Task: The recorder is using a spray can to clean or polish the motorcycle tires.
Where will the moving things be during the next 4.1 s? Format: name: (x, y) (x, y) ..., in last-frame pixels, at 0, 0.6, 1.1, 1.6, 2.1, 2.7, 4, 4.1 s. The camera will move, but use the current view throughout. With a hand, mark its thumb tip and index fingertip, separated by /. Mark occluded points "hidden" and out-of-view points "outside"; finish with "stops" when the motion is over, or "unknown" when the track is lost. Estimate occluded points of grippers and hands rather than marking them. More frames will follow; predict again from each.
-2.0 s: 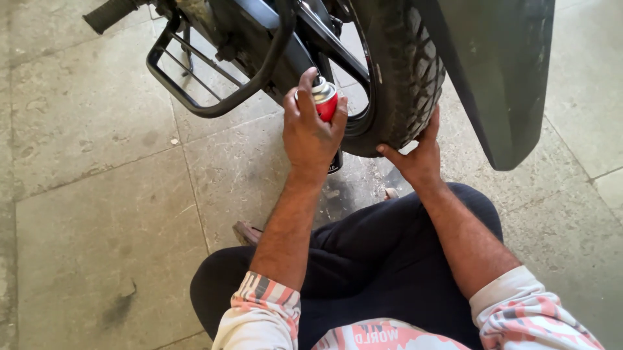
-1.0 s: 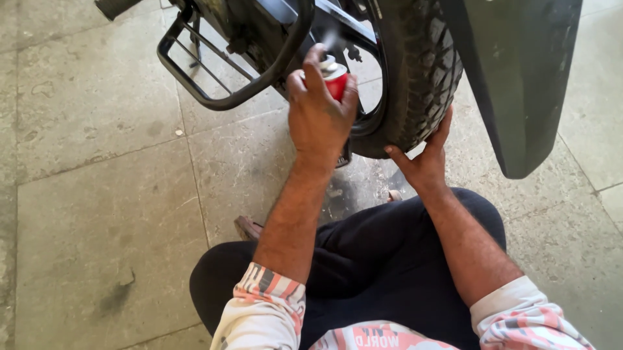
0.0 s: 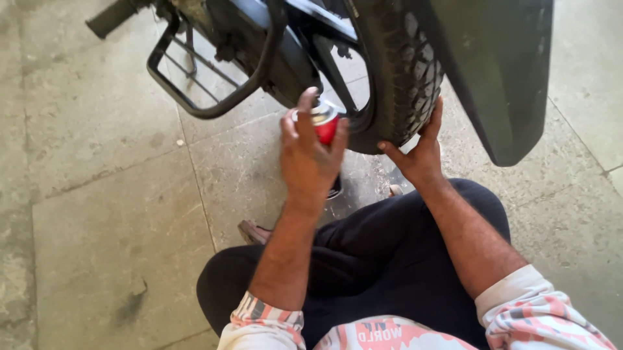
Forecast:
red and black spray can: (326, 133) (318, 90) (342, 102) (308, 143) (303, 151) (300, 151) (312, 86) (314, 75)
black motorcycle wheel with tire: (385, 60) (384, 55) (376, 49) (373, 45) (391, 58) (400, 44) (374, 52) (374, 50)
left hand: (348, 123)/(311, 92) (335, 75)/(297, 42) (359, 89)/(323, 54) (327, 132)/(291, 103) (323, 140)/(289, 115) (320, 139)/(287, 113) (332, 70)/(289, 37) (334, 62)/(292, 27)
right hand: (381, 145)/(447, 100) (381, 146)/(423, 109) (383, 146)/(428, 104) (376, 151)/(425, 108) (383, 164)/(420, 127) (381, 157)/(395, 137) (374, 150)/(439, 102) (374, 149)/(437, 101)

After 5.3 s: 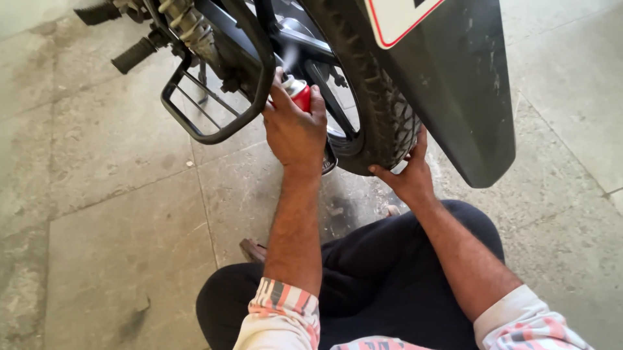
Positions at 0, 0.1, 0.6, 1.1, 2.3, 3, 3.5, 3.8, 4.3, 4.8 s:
red and black spray can: (303, 101) (311, 116) (306, 119) (316, 135) (307, 126) (321, 126) (311, 117) (330, 161) (310, 187) (318, 190)
black motorcycle wheel with tire: (362, 78) (363, 79) (365, 74) (363, 80) (371, 75) (371, 89) (366, 93) (369, 93) (377, 98) (377, 92)
left hand: (317, 89)/(277, 67) (324, 100)/(282, 77) (319, 107)/(279, 85) (328, 123)/(295, 99) (325, 112)/(286, 86) (336, 114)/(302, 91) (327, 102)/(291, 79) (346, 149)/(313, 124) (323, 177)/(294, 160) (328, 180)/(305, 160)
right hand: (372, 170)/(427, 125) (372, 169)/(428, 123) (373, 174)/(415, 134) (371, 173)/(409, 135) (377, 169)/(430, 123) (385, 164)/(425, 124) (387, 164)/(427, 124) (385, 164)/(424, 125) (379, 166)/(425, 121) (397, 160)/(437, 124)

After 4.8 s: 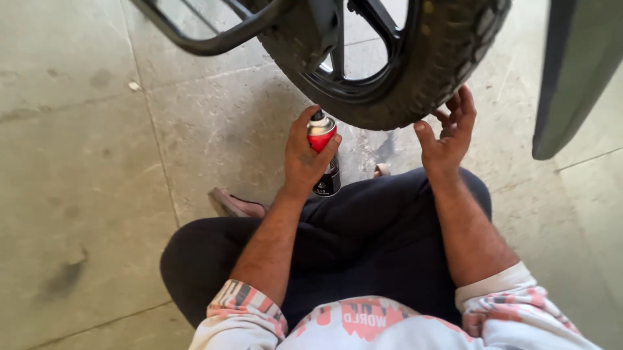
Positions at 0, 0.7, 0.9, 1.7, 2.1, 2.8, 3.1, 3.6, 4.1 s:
red and black spray can: (323, 146) (318, 148) (316, 147) (317, 146) (316, 147) (317, 145) (315, 145) (353, 109) (344, 82)
black motorcycle wheel with tire: (409, 39) (429, 10) (430, 11) (433, 10) (425, 8) (426, 10) (418, 17) (417, 30) (383, 40)
left hand: (337, 136)/(313, 108) (337, 139)/(310, 108) (335, 140)/(308, 109) (337, 139)/(309, 108) (337, 140)/(309, 109) (336, 138)/(309, 107) (336, 137)/(309, 106) (374, 100)/(350, 64) (363, 65)/(330, 23)
right hand: (414, 122)/(466, 88) (437, 99)/(491, 52) (432, 105)/(475, 70) (412, 129)/(440, 99) (426, 131)/(474, 88) (383, 147)/(405, 114) (396, 137)/(433, 97) (379, 138)/(409, 102) (366, 138)/(407, 99)

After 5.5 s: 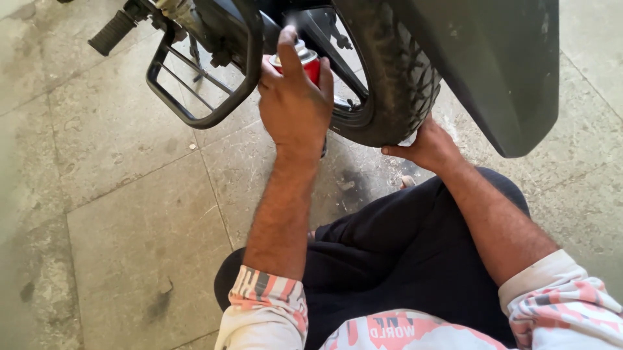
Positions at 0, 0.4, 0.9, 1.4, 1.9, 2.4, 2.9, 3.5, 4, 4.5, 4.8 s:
red and black spray can: (311, 75) (311, 85) (337, 106) (329, 109) (344, 123) (311, 87) (321, 119) (339, 126) (310, 107) (351, 138) (319, 80)
left hand: (326, 59)/(287, 27) (327, 67)/(283, 45) (355, 86)/(313, 61) (348, 91)/(307, 62) (365, 113)/(336, 77) (327, 75)/(293, 42) (341, 102)/(300, 75) (359, 112)/(325, 81) (328, 91)/(292, 65) (366, 125)/(340, 93) (335, 70)/(302, 36)
right hand: (385, 152)/(408, 100) (393, 143)/(423, 94) (388, 146)/(416, 99) (386, 151)/(409, 106) (395, 145)/(422, 107) (391, 154)/(412, 112) (401, 142)/(435, 88) (394, 147)/(414, 116) (387, 154)/(405, 121) (388, 154)/(407, 118) (394, 144)/(421, 102)

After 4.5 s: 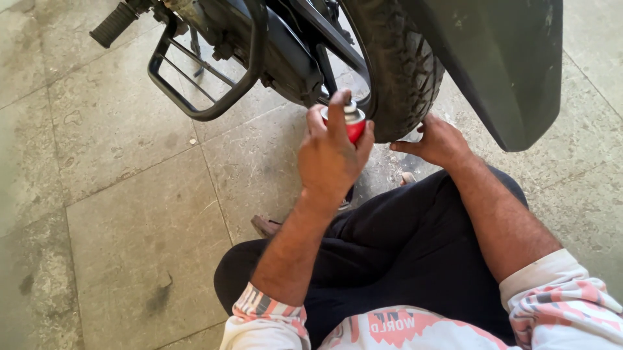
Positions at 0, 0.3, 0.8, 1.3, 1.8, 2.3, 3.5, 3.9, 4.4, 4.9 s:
red and black spray can: (352, 133) (321, 74) (358, 127) (358, 129) (329, 157) (331, 160) (321, 156) (323, 156) (331, 161) (347, 151)
black motorcycle wheel with tire: (382, 54) (380, 52) (379, 55) (376, 54) (375, 41) (377, 23) (389, 24) (390, 29) (412, 22) (397, 34)
left hand: (367, 121)/(341, 88) (337, 65)/(304, 30) (372, 117)/(351, 83) (368, 125)/(353, 89) (346, 147)/(318, 120) (347, 153)/(322, 125) (338, 148)/(308, 122) (338, 150)/(306, 125) (350, 149)/(317, 127) (363, 142)/(342, 116)
right hand: (390, 151)/(410, 114) (396, 140)/(424, 98) (393, 147)/(421, 112) (396, 151)/(420, 115) (398, 151)/(418, 117) (411, 142)/(436, 105) (410, 126)/(453, 78) (403, 136)/(435, 87) (414, 143)/(435, 109) (412, 130)/(440, 88)

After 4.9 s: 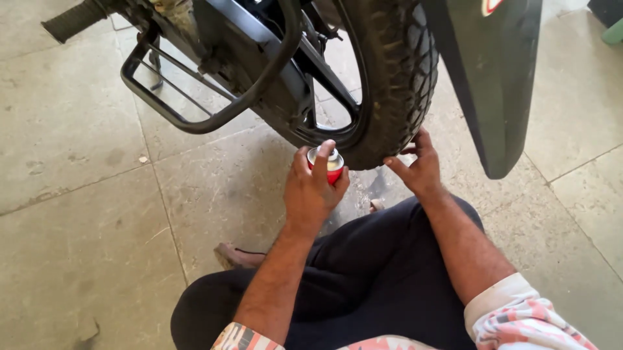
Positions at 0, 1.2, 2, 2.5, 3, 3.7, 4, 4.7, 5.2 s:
red and black spray can: (332, 176) (319, 136) (345, 155) (321, 114) (341, 151) (348, 131) (345, 134) (342, 128) (329, 78)
black motorcycle wheel with tire: (374, 68) (356, 75) (367, 78) (363, 82) (370, 76) (360, 74) (363, 76) (367, 82) (364, 87)
left hand: (347, 168)/(331, 141) (335, 125)/(306, 92) (359, 147)/(342, 113) (334, 109)/(307, 69) (357, 139)/(332, 108) (367, 117)/(341, 86) (361, 123)/(339, 93) (356, 120)/(335, 86) (341, 69)/(319, 29)
right hand: (384, 158)/(409, 122) (371, 168)/(389, 135) (383, 161)/(412, 117) (379, 160)/(413, 113) (391, 155)/(426, 111) (380, 160)/(414, 112) (382, 158)/(417, 113) (385, 159)/(425, 107) (385, 157)/(417, 111)

